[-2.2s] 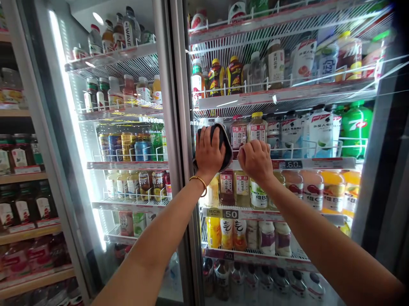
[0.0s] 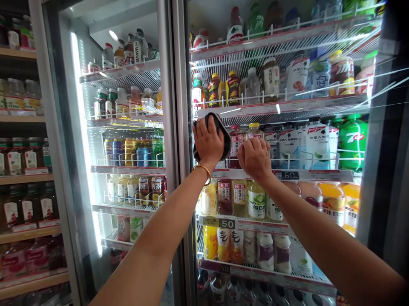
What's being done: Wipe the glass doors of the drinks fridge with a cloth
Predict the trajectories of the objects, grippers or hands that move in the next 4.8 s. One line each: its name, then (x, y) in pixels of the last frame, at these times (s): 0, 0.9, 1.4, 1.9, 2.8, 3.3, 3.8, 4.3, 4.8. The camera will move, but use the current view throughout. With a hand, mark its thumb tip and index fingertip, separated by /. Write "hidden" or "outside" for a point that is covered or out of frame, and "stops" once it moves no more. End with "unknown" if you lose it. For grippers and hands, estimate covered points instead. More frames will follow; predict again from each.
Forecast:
dark cleaning cloth: (212, 139) (223, 141) (220, 144) (209, 131) (209, 102) (204, 94) (206, 104) (230, 80) (216, 78)
left hand: (219, 129)/(211, 116) (232, 128)/(224, 117) (206, 129)/(212, 120) (187, 140)/(196, 131) (185, 109)/(185, 115) (187, 111)/(188, 118) (188, 102)/(189, 109) (190, 92)/(196, 91) (192, 94)/(194, 71)
right hand: (241, 147)/(242, 150) (251, 142)/(250, 140) (211, 138)/(218, 123) (198, 126)/(196, 115) (200, 102)/(200, 91) (195, 91)/(195, 86) (199, 101)/(199, 93) (221, 81)/(228, 63) (209, 78)/(210, 68)

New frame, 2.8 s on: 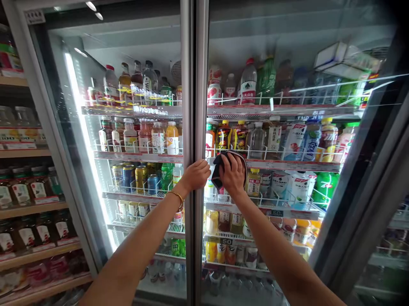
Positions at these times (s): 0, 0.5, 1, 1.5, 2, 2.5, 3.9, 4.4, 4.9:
dark cleaning cloth: (229, 170) (225, 162) (227, 172) (250, 161) (237, 153) (235, 160) (238, 168) (264, 164) (266, 150)
left hand: (208, 174)/(207, 176) (209, 173)/(208, 176) (211, 166)/(210, 169) (214, 161)/(217, 157) (215, 161)/(219, 145) (218, 159)/(219, 144) (219, 161)/(223, 148) (218, 161)/(224, 148) (240, 155)/(247, 141)
right hand: (221, 168)/(221, 157) (217, 159)/(216, 151) (220, 168)/(220, 158) (241, 158)/(249, 146) (231, 151)/(232, 140) (227, 164)/(226, 152) (231, 168)/(232, 156) (254, 163)/(261, 151) (257, 150)/(261, 139)

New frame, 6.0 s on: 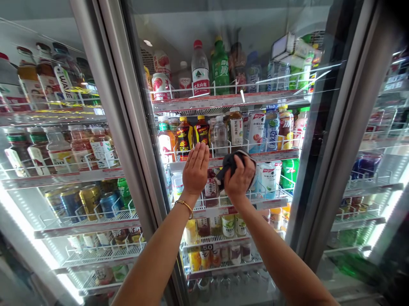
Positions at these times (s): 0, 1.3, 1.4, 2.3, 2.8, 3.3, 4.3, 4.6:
dark cleaning cloth: (236, 169) (249, 163) (237, 170) (252, 156) (274, 159) (264, 148) (279, 164) (256, 157)
left hand: (204, 161)/(210, 147) (205, 162)/(212, 147) (205, 161)/(211, 147) (233, 155)/(236, 139) (235, 158)/(239, 141) stops
right hand: (230, 167)/(235, 155) (241, 161)/(248, 148) (230, 167)/(235, 153) (241, 159)/(237, 145) (262, 160)/(267, 145) (256, 150)/(255, 135) (268, 164)/(274, 150) (247, 161)/(246, 148)

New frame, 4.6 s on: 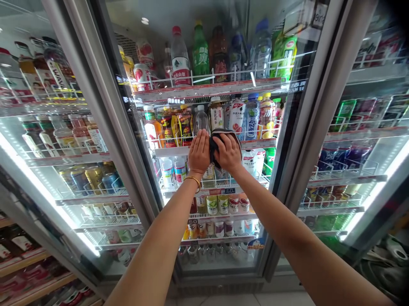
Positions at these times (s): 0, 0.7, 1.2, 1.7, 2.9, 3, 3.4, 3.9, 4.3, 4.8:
dark cleaning cloth: (224, 147) (224, 148) (239, 159) (251, 140) (252, 156) (253, 151) (268, 156) (274, 143) (251, 152) (264, 156)
left hand: (206, 147)/(209, 133) (206, 147)/(210, 133) (209, 150)/(216, 137) (211, 149)/(218, 136) (234, 155)/(239, 141) (234, 155)/(239, 141) unknown
right hand: (216, 150)/(214, 138) (215, 150)/(214, 139) (231, 158)/(237, 146) (243, 140)/(246, 128) (244, 157)/(246, 146) (245, 151)/(247, 140) (261, 155)/(269, 145) (269, 144)/(277, 132) (243, 152)/(244, 142) (256, 155)/(263, 143)

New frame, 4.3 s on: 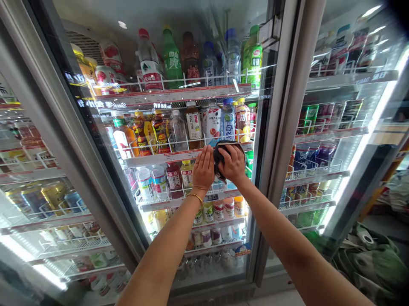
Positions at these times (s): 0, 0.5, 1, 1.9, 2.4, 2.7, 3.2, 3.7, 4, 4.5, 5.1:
dark cleaning cloth: (228, 159) (240, 162) (247, 152) (254, 157) (254, 153) (245, 144) (231, 158) (199, 167) (206, 168) (189, 171) (178, 165)
left hand: (211, 163)/(213, 149) (212, 163)/(215, 149) (212, 163)/(215, 149) (230, 156)/(233, 141) (231, 158)/(235, 143) (250, 166)/(248, 146) (240, 163)/(241, 152) (208, 161)/(203, 154) (216, 168)/(216, 160) (196, 168)/(192, 160) (185, 161)/(181, 153)
right hand: (220, 160)/(220, 149) (233, 162)/(239, 150) (240, 153)/(244, 142) (247, 158)/(251, 146) (249, 152)/(253, 140) (247, 150)/(243, 137) (261, 146)/(257, 144) (226, 151)/(225, 151) (222, 155)/(220, 151) (222, 156)/(219, 147) (222, 158)/(217, 149)

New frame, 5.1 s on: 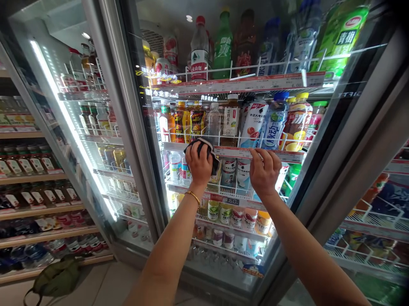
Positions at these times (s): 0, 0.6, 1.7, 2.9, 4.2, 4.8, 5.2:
dark cleaning cloth: (203, 156) (195, 149) (194, 167) (171, 149) (182, 150) (177, 165) (160, 154)
left hand: (211, 154)/(209, 146) (204, 150)/(204, 142) (203, 166)/(202, 158) (179, 148)/(177, 140) (191, 151)/(192, 142) (186, 166)/(187, 158) (167, 152)/(166, 144)
right hand: (252, 161)/(250, 150) (223, 160)/(221, 149) (221, 161)/(218, 149) (204, 161)/(201, 149) (203, 162)/(201, 152) (188, 158)/(190, 154) (187, 160)/(188, 154)

